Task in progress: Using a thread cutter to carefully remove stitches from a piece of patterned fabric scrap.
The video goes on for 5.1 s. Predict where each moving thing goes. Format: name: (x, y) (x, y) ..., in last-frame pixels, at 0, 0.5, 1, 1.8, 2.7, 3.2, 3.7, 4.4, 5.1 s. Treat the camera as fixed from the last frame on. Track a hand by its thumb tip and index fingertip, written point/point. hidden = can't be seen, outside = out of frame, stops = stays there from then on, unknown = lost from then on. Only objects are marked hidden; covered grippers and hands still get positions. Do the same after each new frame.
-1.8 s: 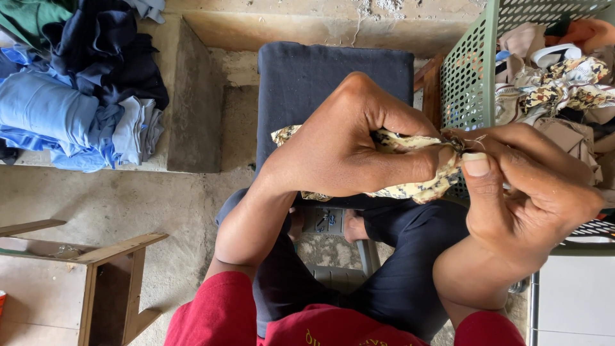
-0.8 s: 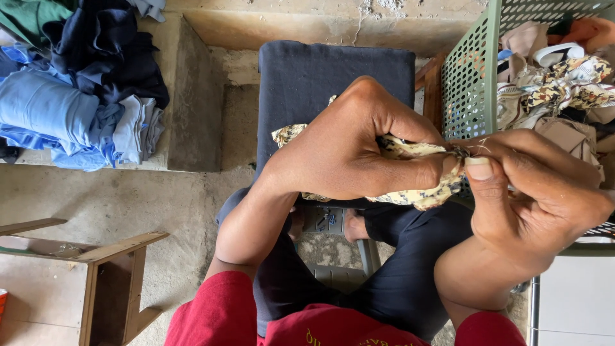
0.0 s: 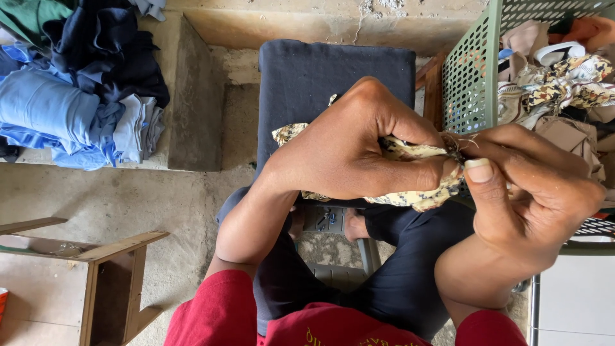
black metal thread cutter: (462, 159) (462, 157) (460, 159) (460, 162) (499, 185) (504, 186) (504, 184) (500, 181) (518, 175)
left hand: (457, 167)/(403, 180) (454, 165)/(400, 182) (454, 167)/(402, 180) (455, 170)/(402, 179) (445, 174)/(389, 172) (448, 176)/(397, 179) (444, 171)/(400, 177) (449, 175)/(405, 179) (457, 163)/(453, 171)
right hand: (471, 162)/(465, 152) (471, 158)/(472, 155) (471, 161)/(465, 156) (469, 162)/(464, 153) (467, 159)/(462, 155) (468, 155)/(462, 153) (468, 155)/(460, 150) (464, 147)/(459, 155) (452, 215)/(468, 134)

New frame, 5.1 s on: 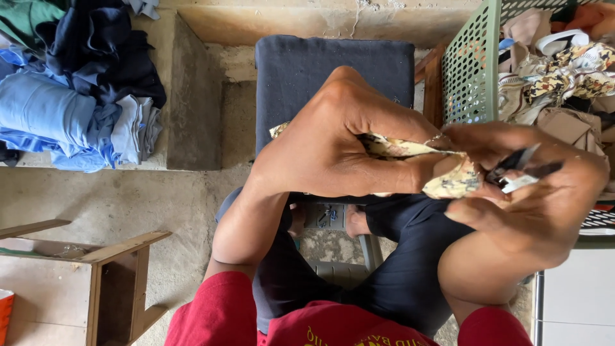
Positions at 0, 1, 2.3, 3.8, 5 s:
cream patterned fabric scrap: (402, 148) (399, 140) (416, 141) (405, 137) (407, 144)
black metal thread cutter: (519, 171) (543, 166) (570, 143) (568, 163) (555, 165)
left hand: (452, 162)/(449, 170) (453, 155)/(445, 168) (459, 170)/(461, 143) (463, 151)/(472, 140) (460, 154)/(453, 156)
right hand: (451, 213)/(466, 130) (467, 139)/(513, 143) (507, 113)/(497, 134) (462, 137)/(474, 128) (472, 127)/(514, 135)

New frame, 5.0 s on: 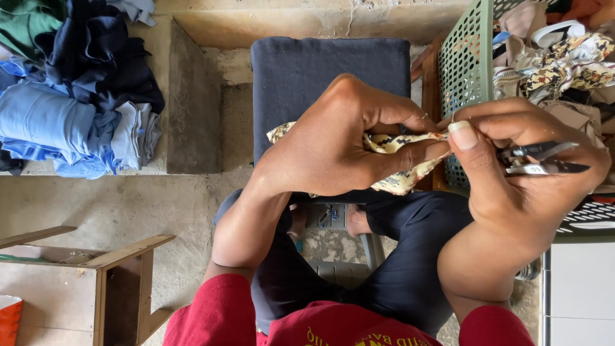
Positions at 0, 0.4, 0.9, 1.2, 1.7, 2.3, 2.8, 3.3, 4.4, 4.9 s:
cream patterned fabric scrap: (392, 143) (385, 142) (383, 135) (393, 128) (396, 127) (393, 139) stops
black metal thread cutter: (540, 160) (550, 145) (584, 132) (555, 157) (570, 158) (561, 154) (589, 149) (569, 157) (557, 154) (591, 128)
left hand: (442, 151)/(437, 153) (438, 151)/(422, 157) (435, 143)/(424, 153) (441, 129)/(394, 160) (446, 132)/(445, 140) (448, 143)/(442, 148) (439, 139)/(434, 145) (449, 132)/(450, 136) (451, 139)/(454, 142) (449, 145)/(448, 148)
right hand: (458, 124)/(500, 131) (477, 103)/(474, 115) (501, 102)/(517, 84) (455, 138)/(472, 129) (494, 123)/(499, 124) (463, 117)/(474, 134) (539, 118)/(524, 111) (485, 123)/(499, 129) (470, 113)/(475, 124) (521, 74)/(545, 66)

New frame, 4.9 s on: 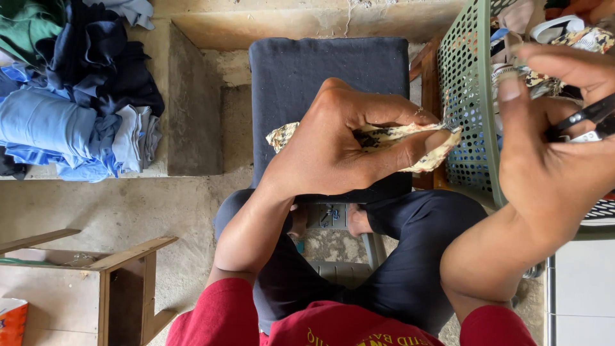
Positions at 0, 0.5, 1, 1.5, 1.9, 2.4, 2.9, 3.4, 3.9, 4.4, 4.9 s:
cream patterned fabric scrap: (386, 136) (392, 141) (382, 129) (381, 123) (381, 125) (385, 125) (385, 140) (382, 141) stops
black metal thread cutter: (586, 123) (550, 148) (589, 118) (554, 144) (549, 141) (544, 138) (476, 156) (466, 155) (461, 153) (464, 152) (455, 149)
left hand: (440, 142)/(441, 146) (443, 150)/(445, 150) (428, 133)/(434, 134) (427, 121)/(424, 126) (427, 127)/(426, 131) (435, 141)/(434, 128) (428, 159)/(426, 154) (430, 159)/(426, 160) (432, 160)/(431, 161) (430, 157)/(422, 162) (430, 160)/(432, 161)
right hand: (514, 70)/(538, 61) (465, 105)/(473, 120) (520, 71)/(564, 34) (453, 121)/(474, 122) (451, 123)/(466, 119) (462, 125)/(473, 118) (490, 151)/(458, 155) (477, 149)/(450, 163) (469, 146)/(449, 165) (477, 149)/(450, 155) (463, 140)/(448, 160)

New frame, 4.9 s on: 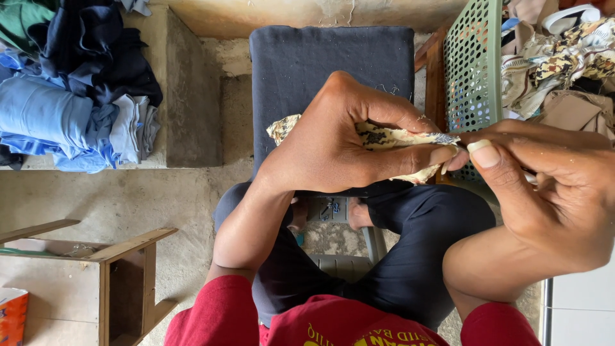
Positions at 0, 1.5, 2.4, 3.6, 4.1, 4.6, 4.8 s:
black metal thread cutter: (469, 147) (519, 172) (513, 172) stops
left hand: (445, 159)/(447, 160) (454, 161)/(436, 168) (447, 158)/(435, 165) (449, 164)/(439, 168) (447, 162)/(432, 168) (447, 162)/(430, 168) (445, 165)/(437, 168)
right hand: (479, 138)/(461, 158) (470, 138)/(455, 146) (466, 138)/(453, 145) (464, 135)/(445, 143) (460, 142)/(445, 134) (460, 140)/(445, 135) (460, 138)/(442, 141)

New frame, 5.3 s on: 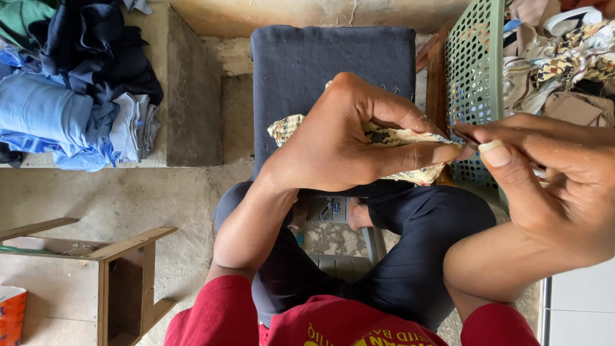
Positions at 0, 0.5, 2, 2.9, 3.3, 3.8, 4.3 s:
black metal thread cutter: (477, 145) (474, 150) (522, 172) (517, 171) (517, 168) (514, 170) (514, 173)
right hand: (489, 139)/(474, 141) (486, 139)/(465, 153) (476, 139)/(461, 139) (470, 135)/(458, 136) (472, 135)/(462, 135) (468, 137)/(458, 133) (467, 140)/(453, 131)

